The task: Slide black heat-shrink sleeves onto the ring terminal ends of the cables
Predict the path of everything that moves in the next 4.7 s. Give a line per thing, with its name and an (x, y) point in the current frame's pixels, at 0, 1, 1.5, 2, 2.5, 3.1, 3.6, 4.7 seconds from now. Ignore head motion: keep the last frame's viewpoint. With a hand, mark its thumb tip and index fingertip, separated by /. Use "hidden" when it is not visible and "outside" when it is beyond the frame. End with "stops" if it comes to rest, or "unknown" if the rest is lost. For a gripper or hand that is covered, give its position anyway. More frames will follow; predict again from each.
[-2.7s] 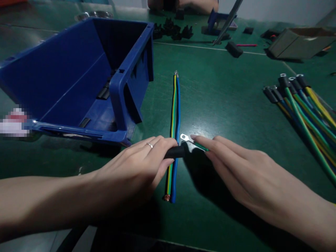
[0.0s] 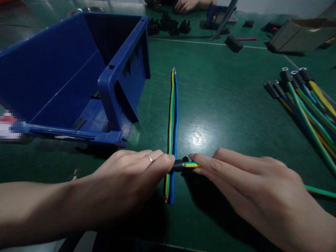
black heat-shrink sleeve: (176, 166) (178, 169) (182, 178) (183, 180) (183, 180) (185, 181) (185, 170) (185, 170)
green-yellow cable with ring terminal: (252, 176) (249, 178) (248, 180) (249, 181) (248, 182) (248, 182) (247, 179) (251, 179)
left hand: (147, 166)/(170, 170) (151, 167)/(170, 179) (161, 171)/(166, 193) (163, 170)/(170, 191) (164, 171)/(168, 192) (165, 172)/(169, 195) (159, 174)/(176, 168) (166, 177)/(162, 190)
right hand: (208, 167)/(195, 170) (183, 186)/(180, 167) (188, 185)/(182, 178) (190, 188)/(185, 182) (191, 187)/(187, 185) (187, 187)/(186, 187) (196, 177)/(201, 184) (203, 174)/(204, 188)

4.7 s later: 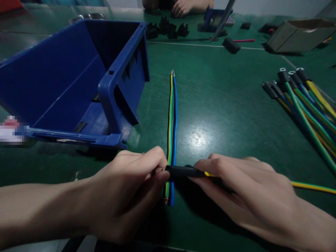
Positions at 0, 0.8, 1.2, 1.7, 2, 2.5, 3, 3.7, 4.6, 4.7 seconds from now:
black heat-shrink sleeve: (185, 172) (185, 171) (186, 172) (183, 176) (186, 172) (190, 166) (188, 162) (184, 162) stops
green-yellow cable with ring terminal: (249, 179) (249, 178) (248, 177) (246, 179) (247, 176) (248, 173) (247, 165) (243, 168) stops
left hand: (166, 178)/(161, 191) (166, 178)/(160, 191) (166, 178)/(160, 190) (160, 183)/(153, 195) (163, 178)/(157, 191) (164, 168)/(163, 179) (162, 161)/(162, 175) (161, 168)/(166, 173) (160, 163)/(165, 169) (160, 165)/(166, 169)
right hand: (202, 175)/(204, 189) (202, 170)/(199, 179) (194, 179)/(197, 184) (193, 181)/(202, 192) (192, 178)/(201, 190) (208, 163)/(219, 187) (207, 164)/(207, 174) (202, 165)/(203, 171) (208, 168)/(198, 172) (209, 168)/(197, 172)

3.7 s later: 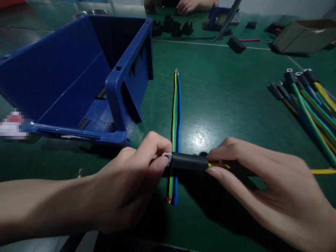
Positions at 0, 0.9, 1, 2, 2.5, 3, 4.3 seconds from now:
left hand: (166, 167)/(171, 172) (164, 162)/(170, 168) (165, 164)/(171, 168) (161, 156)/(174, 155) (163, 158)/(173, 148) (164, 155)/(176, 157) (168, 161)/(165, 184)
right hand: (208, 165)/(209, 171) (213, 168)/(203, 172) (214, 168)/(202, 171) (210, 160)/(204, 163) (213, 160)/(209, 164) (212, 160)/(208, 163) (207, 164)/(204, 162)

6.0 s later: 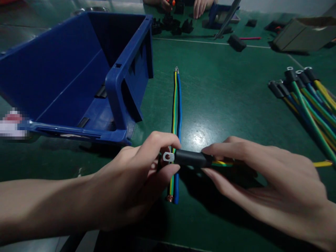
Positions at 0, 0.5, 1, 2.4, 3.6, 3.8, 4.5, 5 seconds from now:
black heat-shrink sleeve: (193, 159) (193, 160) (192, 162) (191, 169) (193, 163) (191, 156) (192, 158) (195, 164)
green-yellow cable with ring terminal: (246, 165) (245, 164) (245, 163) (248, 169) (245, 165) (252, 161) (253, 162) (256, 169)
left hand: (173, 169)/(182, 156) (161, 161)/(176, 167) (158, 168)/(160, 189) (173, 160)/(151, 186) (174, 154)/(149, 181) (172, 145)/(149, 179) (180, 149)/(150, 177) (186, 164)/(148, 180)
right hand: (208, 164)/(204, 161) (209, 163)/(204, 162) (205, 162)/(201, 161) (202, 156)/(197, 165) (207, 143)/(215, 172) (211, 172)/(215, 169) (230, 171)/(209, 162) (242, 182)/(209, 165)

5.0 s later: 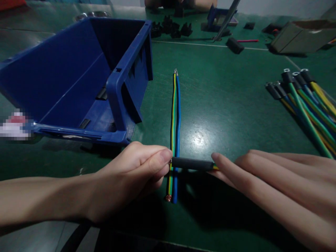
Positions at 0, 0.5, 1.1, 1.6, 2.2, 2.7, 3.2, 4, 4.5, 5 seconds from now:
black heat-shrink sleeve: (193, 165) (190, 165) (191, 167) (196, 164) (201, 127) (197, 115) (201, 108) (229, 92) (255, 91) (269, 92)
green-yellow cable with ring terminal: (251, 168) (253, 169) (255, 168) (256, 166) (252, 144) (243, 143) (257, 140) (272, 148) (299, 144) (304, 137)
left hand: (184, 164)/(147, 180) (184, 159)/(150, 181) (174, 162)/(147, 187) (170, 156)/(153, 187) (167, 169)/(178, 157) (187, 213)/(186, 146) (183, 209)/(186, 146) (178, 210)/(194, 155) (178, 204)/(193, 156) (178, 204)/(191, 154)
right hand: (239, 182)/(206, 165) (226, 179)/(206, 171) (206, 194)/(202, 172) (230, 172)/(221, 177) (229, 142)/(220, 142) (225, 135)/(216, 127) (235, 135)/(246, 140) (248, 126)/(249, 121) (280, 118)/(279, 120) (266, 121)/(281, 128)

